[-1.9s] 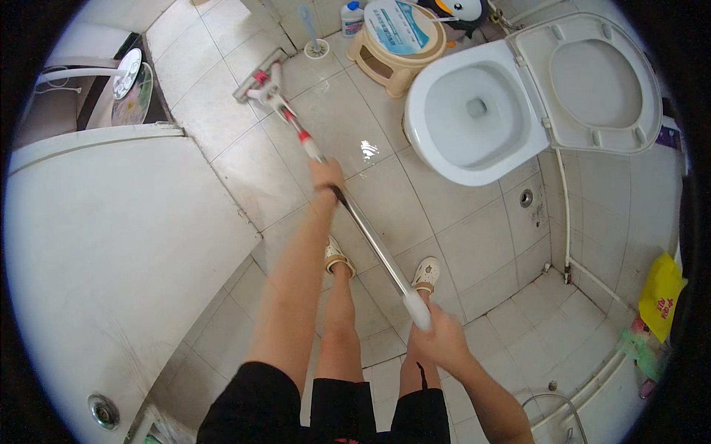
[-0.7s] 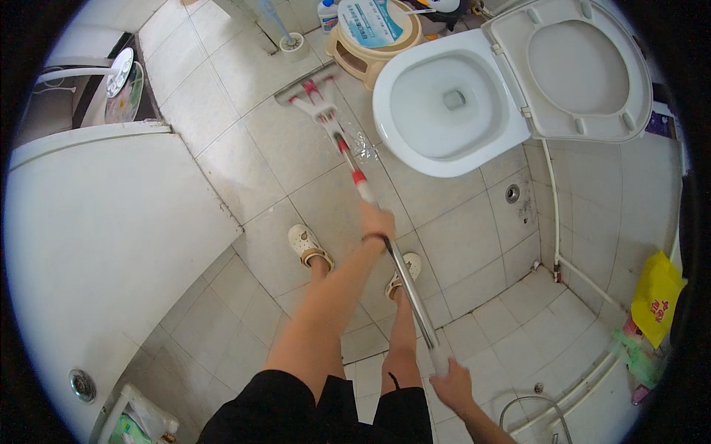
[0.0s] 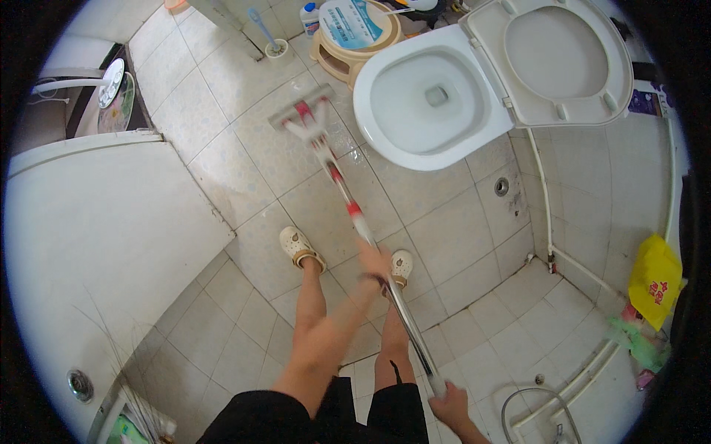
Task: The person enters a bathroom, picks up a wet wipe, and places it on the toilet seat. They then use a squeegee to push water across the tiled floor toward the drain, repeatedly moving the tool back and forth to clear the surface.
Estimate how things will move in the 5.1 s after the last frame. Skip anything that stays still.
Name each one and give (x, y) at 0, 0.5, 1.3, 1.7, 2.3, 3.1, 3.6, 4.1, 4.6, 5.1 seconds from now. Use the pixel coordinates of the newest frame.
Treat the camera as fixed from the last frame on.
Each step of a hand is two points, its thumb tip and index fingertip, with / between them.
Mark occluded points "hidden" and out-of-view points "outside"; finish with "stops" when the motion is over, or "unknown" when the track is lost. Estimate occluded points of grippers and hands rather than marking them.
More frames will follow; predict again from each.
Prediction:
red and white squeegee mop: (360, 223) (395, 268) (457, 299) (458, 300) (446, 306) (346, 296) (310, 270) (189, 239) (267, 283) (267, 269)
white door with metal knob: (109, 246) (109, 246) (92, 262) (92, 254) (89, 149) (153, 121) stops
left hand: (381, 248)/(368, 242) (419, 286)/(404, 281) (157, 299)/(155, 307) (177, 278)/(170, 286) (191, 141)/(157, 169) (361, 289)/(365, 297) (324, 274)/(319, 278) (204, 236)/(204, 245) (282, 277)/(283, 280) (280, 268)/(275, 270)
right hand: (430, 398)/(443, 388) (464, 420)/(472, 412) (504, 405)/(512, 402) (501, 405)/(504, 406) (483, 400)/(485, 402) (454, 405)/(457, 388) (425, 399)/(430, 389) (239, 385)/(251, 392) (375, 411)/(384, 404) (379, 403)/(385, 387)

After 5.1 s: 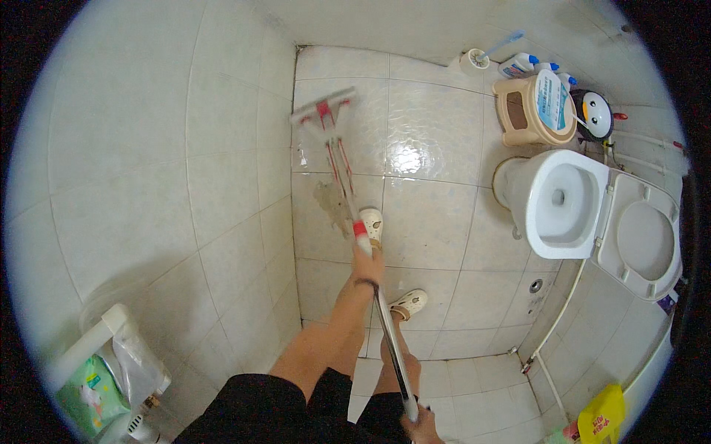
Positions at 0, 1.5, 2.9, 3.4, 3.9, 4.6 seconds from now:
red and white squeegee mop: (364, 242) (434, 316) (522, 342) (539, 355) (399, 249) (491, 318)
left hand: (376, 249)/(363, 246) (443, 322)/(429, 319) (533, 336)/(529, 340) (553, 355)/(550, 360) (389, 220)/(396, 227) (499, 318)/(490, 314)
right hand: (405, 417)/(411, 404) (491, 428)/(499, 421) (590, 423)/(595, 411) outside/(598, 436) (493, 378)/(497, 364) (546, 438)/(553, 425)

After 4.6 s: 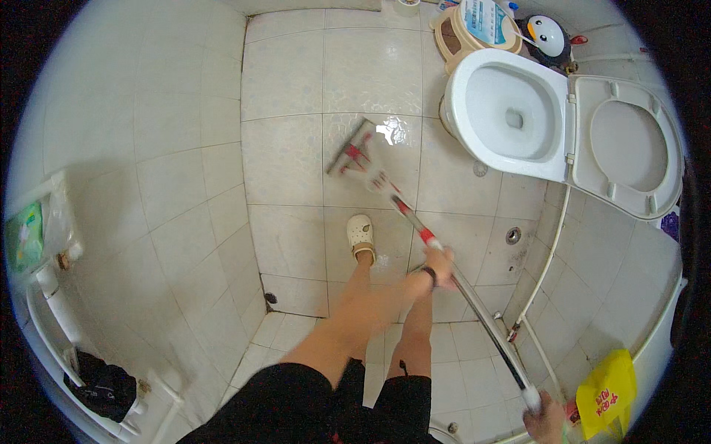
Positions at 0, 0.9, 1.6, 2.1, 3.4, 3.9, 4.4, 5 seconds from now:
red and white squeegee mop: (435, 245) (293, 151) (447, 252) (456, 252) (544, 308) hidden hidden (450, 286)
white door with metal knob: (306, 4) (306, 4) (306, 4) (306, 4) (306, 4) outside outside (250, 25)
left hand: (454, 254)/(443, 251) (312, 150)/(314, 158) (461, 255)/(457, 262) (465, 260)/(463, 263) (522, 312)/(503, 324) outside unknown
right hand: (531, 416)/(540, 397) (409, 322)/(418, 311) (553, 413)/(564, 391) (536, 418)/(543, 410) (584, 425)/(596, 414) unknown

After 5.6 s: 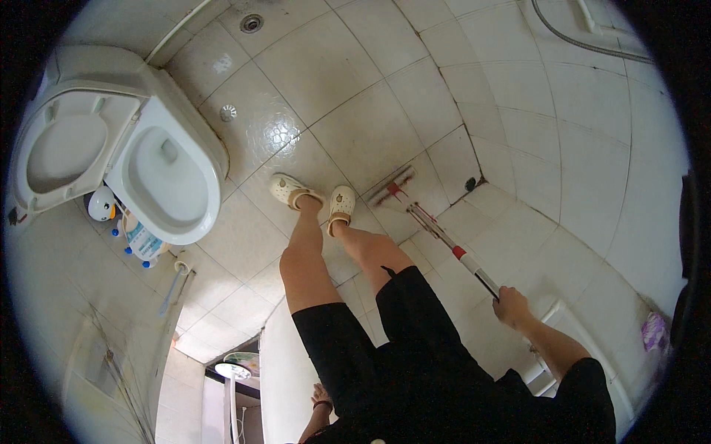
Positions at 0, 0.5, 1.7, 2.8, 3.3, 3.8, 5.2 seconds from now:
red and white squeegee mop: (469, 263) (442, 250) (335, 118) (329, 93) (337, 86) (296, 95) (283, 106)
white door with metal knob: (286, 383) (265, 377) (331, 406) stops
left hand: (335, 391)/(315, 385) (281, 368)/(283, 365) (201, 295)/(205, 290) (241, 150)/(243, 160) (236, 58)/(246, 64) (213, 84)/(222, 88) (235, 119)/(244, 114)
right hand: (498, 301)/(504, 299) (464, 278)/(471, 277) (366, 173)/(384, 178) (365, 147)/(377, 156) (388, 139)/(407, 159) (347, 133)/(354, 146) (328, 150)/(333, 146)

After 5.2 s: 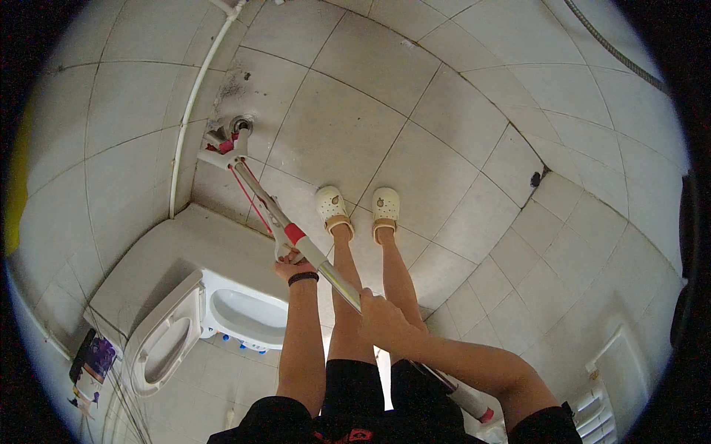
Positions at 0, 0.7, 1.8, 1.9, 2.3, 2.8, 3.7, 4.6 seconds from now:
red and white squeegee mop: (310, 251) (399, 325) (481, 310) (481, 300) (426, 255) (455, 300) (511, 300) (481, 208)
left hand: (276, 258)/(282, 251) (295, 202)/(314, 197) (449, 356)/(443, 356) (446, 347)/(442, 348) (267, 384)/(277, 387) outside (549, 302)/(535, 296) (518, 433)/(482, 408)
right hand: (363, 319)/(367, 305) (435, 401)/(438, 389) (451, 294)/(449, 295) (450, 286)/(447, 287) (368, 237)/(369, 242) (414, 293)/(407, 293) (480, 271)/(475, 271) (455, 190)/(444, 202)

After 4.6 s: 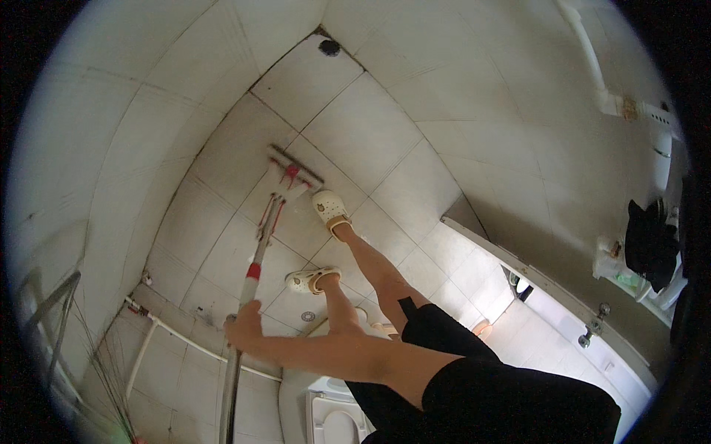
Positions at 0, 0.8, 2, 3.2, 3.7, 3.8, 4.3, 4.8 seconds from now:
red and white squeegee mop: (249, 289) (385, 211) (247, 277) (252, 190) (227, 314) (239, 305) (293, 239) (231, 346)
left hand: outside (307, 364)/(308, 331) (228, 443)/(226, 428) (230, 375)/(233, 350) outside outside (293, 386)/(296, 354) outside/(243, 436)
right hand: (230, 318)/(247, 309) (361, 230)/(363, 229) (236, 301)/(254, 288) (239, 217)/(256, 202) (229, 338)/(239, 326) (245, 325)/(254, 313) (310, 221)/(313, 222) (239, 330)/(244, 332)

